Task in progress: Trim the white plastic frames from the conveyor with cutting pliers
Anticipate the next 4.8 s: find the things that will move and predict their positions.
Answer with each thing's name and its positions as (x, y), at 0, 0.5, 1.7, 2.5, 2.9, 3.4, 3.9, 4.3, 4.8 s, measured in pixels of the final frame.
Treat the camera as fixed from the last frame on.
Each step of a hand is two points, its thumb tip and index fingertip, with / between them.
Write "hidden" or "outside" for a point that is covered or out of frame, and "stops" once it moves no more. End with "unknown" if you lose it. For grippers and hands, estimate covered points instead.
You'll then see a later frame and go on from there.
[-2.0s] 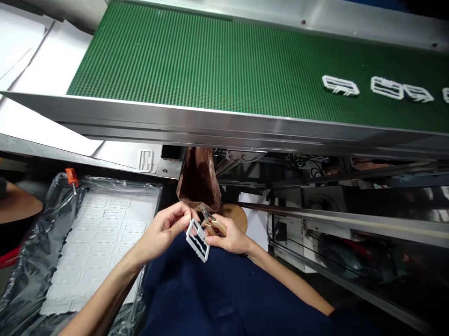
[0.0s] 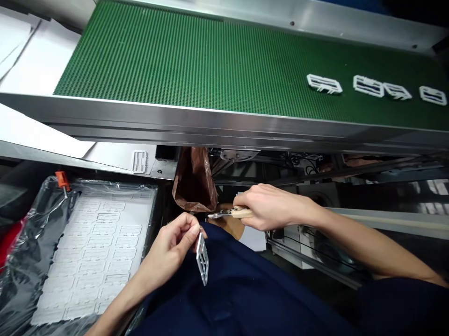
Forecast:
cutting pliers with tan handles: (231, 214) (232, 214) (228, 193) (236, 188) (221, 201) (223, 203) (229, 194) (233, 201) (226, 210)
white plastic frame: (202, 259) (196, 237) (197, 235) (198, 228) (199, 229) (200, 224) (200, 223) (199, 219) (198, 217)
left hand: (201, 225)/(200, 234) (194, 211)/(211, 214) (195, 211)/(216, 215) (191, 207)/(213, 205) (193, 207)/(215, 205) (195, 205)/(214, 202) (195, 204)/(215, 202) (192, 202)/(209, 196) (188, 202)/(205, 192)
right hand: (244, 217)/(249, 218) (240, 222)/(234, 208) (219, 205)/(222, 202) (233, 195)/(233, 192) (218, 219)/(214, 207) (214, 217)/(211, 206) (219, 205)/(221, 202) (221, 210)/(225, 210) (211, 228)/(216, 220)

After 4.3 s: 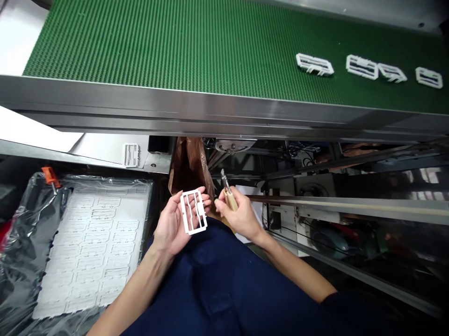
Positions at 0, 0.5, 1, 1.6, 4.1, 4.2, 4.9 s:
cutting pliers with tan handles: (228, 192) (221, 201) (225, 199) (228, 195) (351, 120) (295, 156) (267, 171)
white plastic frame: (194, 212) (192, 210) (191, 207) (191, 207) (215, 197) (210, 199) (207, 212)
white plastic frame: (314, 64) (314, 64) (314, 64) (314, 64) (294, 154) (265, 177) (238, 178)
left hand: (186, 195)/(204, 188) (182, 194)/(199, 184) (180, 191)/(198, 183) (181, 190)/(199, 184) (229, 176)/(221, 167) (224, 176)/(219, 172) (230, 204)/(225, 199)
right hand: (216, 202)/(220, 202) (205, 220)/(211, 212) (214, 208)/(216, 205) (217, 201)/(222, 201) (325, 135)/(331, 127) (273, 172)/(280, 164) (247, 175)/(252, 174)

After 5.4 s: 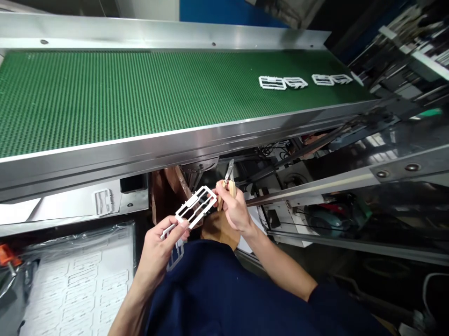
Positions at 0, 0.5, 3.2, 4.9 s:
cutting pliers with tan handles: (229, 181) (224, 186) hidden outside
white plastic frame: (196, 207) (199, 217) hidden hidden
left hand: (189, 223)/(186, 230) (189, 231)/(184, 240) unknown

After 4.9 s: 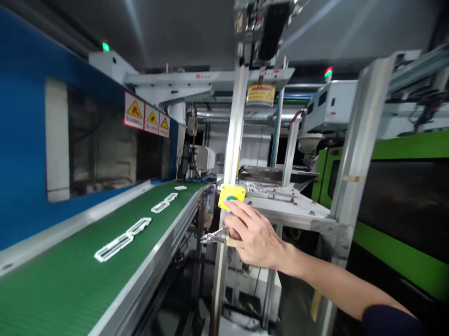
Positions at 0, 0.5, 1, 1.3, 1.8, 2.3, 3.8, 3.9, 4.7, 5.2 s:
cutting pliers with tan handles: (222, 238) (222, 230) outside outside outside outside (71, 266) (70, 266) outside outside
white plastic frame: (114, 247) (114, 247) (114, 247) (114, 247) (114, 247) (114, 247) (112, 254) (113, 255) outside outside
right hand: (232, 242)/(224, 232) (239, 234)/(229, 220) outside outside outside outside (97, 266)/(86, 261) (94, 265)/(82, 260) outside unknown

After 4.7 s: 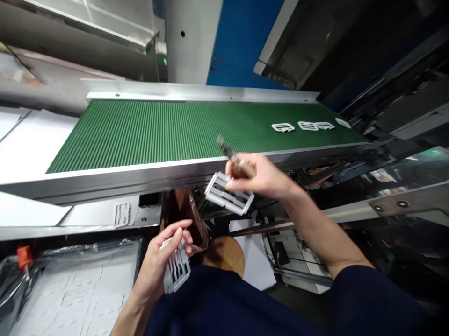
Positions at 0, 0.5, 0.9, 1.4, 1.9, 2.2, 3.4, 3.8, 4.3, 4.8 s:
cutting pliers with tan handles: (234, 160) (209, 216) (205, 221) (210, 262) (208, 264) (208, 264) (204, 251) (215, 251) (212, 246) (216, 249)
white plastic frame: (176, 268) (172, 263) (179, 258) (169, 276) (171, 276) (172, 277) (174, 278) (181, 286) (184, 278) (186, 280)
white plastic frame: (178, 265) (173, 261) (180, 257) (170, 275) (173, 275) (173, 276) (176, 275) (183, 284) (186, 276) (187, 278)
white plastic frame: (229, 193) (211, 247) (203, 254) (190, 291) (192, 292) (193, 292) (193, 290) (198, 272) (186, 275) (187, 278)
left hand: (183, 230)/(189, 223) (194, 238)/(191, 248) (189, 239)/(186, 241) (186, 266)/(188, 272) (188, 263)/(187, 273) (189, 265)/(187, 275) (192, 257)/(189, 267) (188, 249)/(198, 245) (180, 246)/(196, 248) (187, 251)/(198, 252)
right hand: (231, 183)/(231, 174) (209, 243)/(211, 230) (207, 253)/(205, 235) (215, 271)/(209, 259) (224, 269)/(219, 259) (226, 266)/(220, 259) (201, 274)/(204, 263) (203, 265)/(211, 258) (211, 256)/(211, 247) (224, 251)/(221, 244)

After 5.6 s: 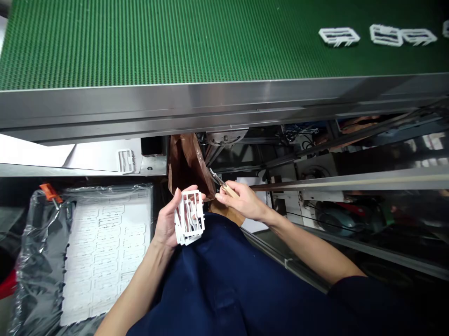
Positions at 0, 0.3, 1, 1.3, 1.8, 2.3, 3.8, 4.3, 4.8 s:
cutting pliers with tan handles: (224, 186) (222, 199) (218, 199) (216, 195) (227, 180) (226, 182) outside (226, 221) (233, 190)
white plastic frame: (188, 221) (188, 217) (188, 213) (192, 214) (188, 208) (190, 209) hidden (190, 218) (179, 210)
white plastic frame: (189, 218) (190, 214) (190, 210) (194, 213) (190, 207) (192, 207) hidden (192, 216) (181, 208)
white plastic frame: (192, 213) (193, 208) (195, 203) (203, 205) (217, 192) (216, 193) hidden (194, 215) (183, 207)
white plastic frame: (339, 36) (339, 36) (339, 36) (339, 36) (339, 36) (339, 36) outside (213, 201) (215, 202)
left hand: (182, 191)/(195, 188) (180, 186)/(193, 182) (186, 184)/(195, 182) (200, 183)/(197, 185) (188, 177)/(195, 179) (186, 181)/(197, 181) unknown
right hand: (217, 197)/(224, 199) (212, 213)/(216, 209) (201, 214)/(209, 203) (201, 211)/(208, 201) (229, 187)/(216, 192) (227, 181)/(217, 195) outside (228, 209)/(217, 207) (219, 201)/(225, 198)

